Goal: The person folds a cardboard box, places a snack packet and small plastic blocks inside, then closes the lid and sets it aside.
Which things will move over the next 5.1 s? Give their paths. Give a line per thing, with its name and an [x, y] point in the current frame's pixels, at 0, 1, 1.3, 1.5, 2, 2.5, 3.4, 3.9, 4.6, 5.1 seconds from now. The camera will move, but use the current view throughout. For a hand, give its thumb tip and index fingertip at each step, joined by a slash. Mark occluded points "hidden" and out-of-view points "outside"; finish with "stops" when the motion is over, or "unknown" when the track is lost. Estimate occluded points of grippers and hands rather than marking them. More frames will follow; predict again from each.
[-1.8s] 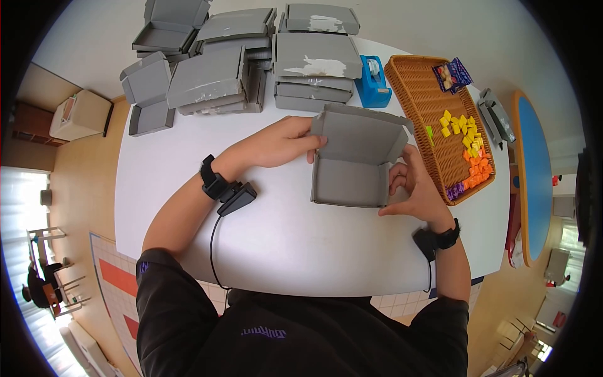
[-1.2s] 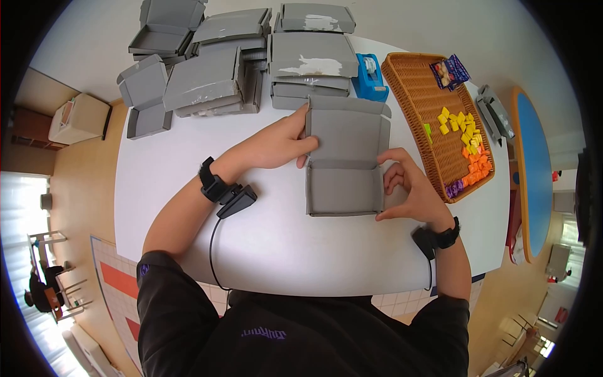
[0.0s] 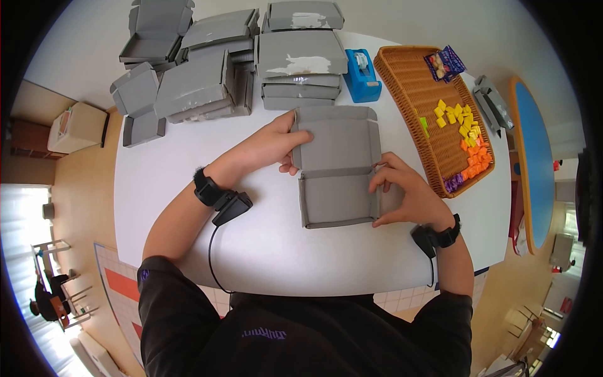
blue snack packet: [452, 61] [452, 61] [452, 61] [451, 59] [464, 79] [326, 199] stops
small yellow block: hidden hidden hidden hidden hidden hidden hidden [444, 123] [361, 184] [364, 184]
left hand: [313, 135]/[309, 131] [317, 146]/[320, 140] [315, 148]/[321, 144] [315, 150]/[322, 144] [315, 159]/[318, 158] [314, 164]/[323, 156] [312, 165]/[319, 154] stops
right hand: [374, 227]/[373, 194] [418, 205]/[411, 169] [458, 86]/[461, 79] [451, 66]/[457, 58] [479, 86]/[475, 76] [342, 206]/[333, 181] [444, 115]/[442, 104] [436, 130]/[437, 123] [367, 191]/[367, 184] [459, 167]/[462, 157]

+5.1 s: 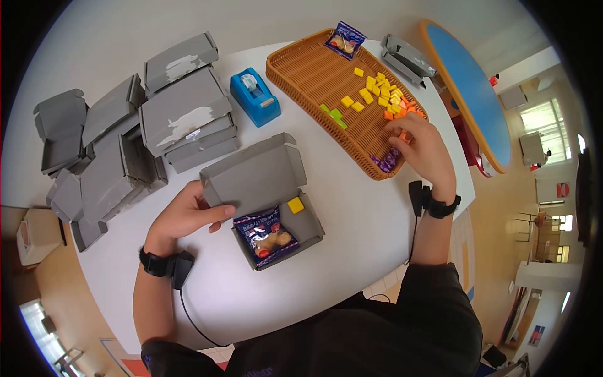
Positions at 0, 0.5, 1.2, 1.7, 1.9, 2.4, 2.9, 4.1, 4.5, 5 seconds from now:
small purple wrapped piece: hidden hidden hidden hidden hidden hidden hidden [371, 146] [312, 219] [308, 217]
left hand: [234, 210]/[237, 199] [230, 208]/[234, 192] [230, 207]/[233, 191] [230, 207]/[233, 194] [230, 206]/[233, 192] [230, 207]/[233, 191] [231, 205]/[232, 193] [232, 205]/[234, 191] [234, 205]/[239, 187] [235, 204]/[241, 185]
right hand: [388, 143]/[388, 132] [387, 164]/[384, 149] [389, 161]/[388, 150] [397, 156]/[395, 147] [398, 151]/[400, 142] [389, 146]/[387, 137] [382, 161]/[372, 151] [373, 150]/[375, 143] [318, 221]/[308, 215] [318, 219]/[294, 220]

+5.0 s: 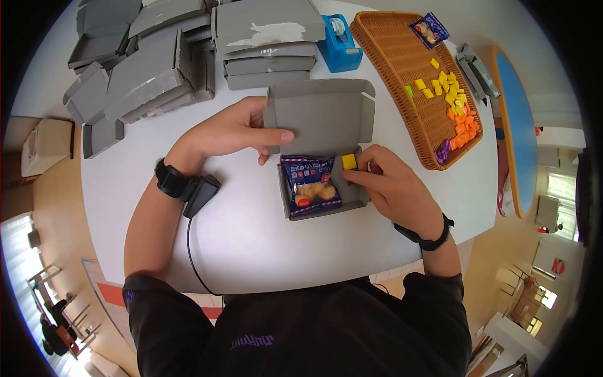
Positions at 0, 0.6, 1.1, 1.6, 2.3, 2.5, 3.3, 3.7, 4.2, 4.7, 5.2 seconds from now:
small green block: hidden hidden hidden [422, 112] [351, 193] [355, 189] stops
small orange block: hidden hidden hidden hidden hidden hidden hidden hidden [456, 119] [360, 186] [359, 180]
right hand: [368, 184]/[348, 176] [423, 144]/[422, 127] [435, 123]/[430, 107] [424, 119]/[428, 111] [364, 191]/[365, 187] [418, 150]/[421, 145] [446, 109]/[451, 102] [463, 128]/[464, 113] [457, 129]/[457, 113] [377, 191]/[381, 171] [357, 190]/[356, 179]

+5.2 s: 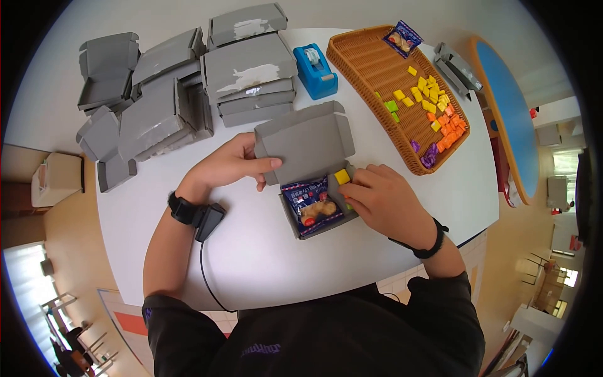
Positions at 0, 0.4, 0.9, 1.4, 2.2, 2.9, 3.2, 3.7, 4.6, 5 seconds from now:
gray cardboard box: [311, 170] [319, 174] [334, 193] [340, 207] [330, 206] [330, 209] [330, 208] [330, 207] stops
left hand: [280, 164]/[285, 153] [274, 179]/[289, 130] [294, 214]/[305, 181] [296, 240]/[316, 214] [296, 248]/[313, 216] [302, 251]/[307, 224] [305, 249]/[307, 223] [299, 244]/[308, 221] [299, 244]/[315, 216] [307, 243]/[326, 198]
right hand: [350, 204]/[347, 193] [370, 175]/[371, 143] [376, 181]/[365, 145] [382, 209]/[371, 195] [374, 227]/[368, 194] [369, 229]/[372, 218] [371, 228]/[376, 221] [370, 222]/[375, 211] [372, 219]/[339, 169] [370, 223]/[347, 173]

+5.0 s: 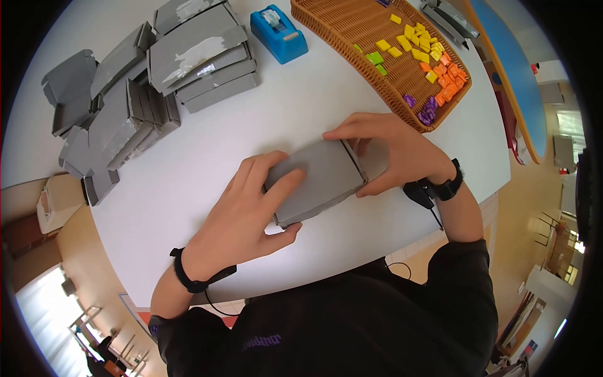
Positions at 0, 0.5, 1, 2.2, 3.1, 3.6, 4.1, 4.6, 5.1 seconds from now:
gray cardboard box: [316, 182] [299, 159] [295, 150] [300, 154] [300, 184] [180, 166] [166, 164] stops
gray cardboard box: [88, 165] [88, 165] [88, 165] [88, 165] [88, 165] [88, 165] [88, 165] [56, 237] [322, 160]
left hand: [290, 227]/[303, 175] [269, 188]/[272, 143] [261, 173]/[263, 129] [259, 179]/[286, 147] [295, 220]/[314, 161] [188, 195]/[182, 154] [113, 204]/[106, 190] [94, 242]/[88, 240] [318, 232]/[317, 229]
right hand: [362, 196]/[326, 141] [351, 163]/[331, 132] [349, 149]/[341, 121] [351, 168]/[363, 155] [356, 209]/[333, 163] [357, 188]/[332, 156] [365, 202]/[342, 173] [365, 194]/[346, 170] [360, 152]/[353, 123]

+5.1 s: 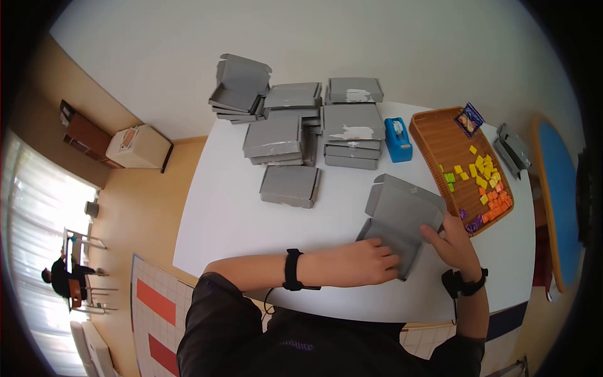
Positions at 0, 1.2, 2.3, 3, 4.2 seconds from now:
gray cardboard box: [399, 225] [390, 227] [388, 218] stops
blue snack packet: [469, 120] [469, 120] [469, 120] [478, 115] [364, 236]
left hand: [376, 273]/[377, 270] [365, 207]/[368, 212] [362, 203]/[369, 203] [363, 203]/[352, 207] [364, 203]/[358, 210]
right hand: [421, 229]/[423, 212] [415, 229]/[413, 225] [444, 209]/[445, 205] [483, 119]/[483, 112] [367, 248]/[366, 231]

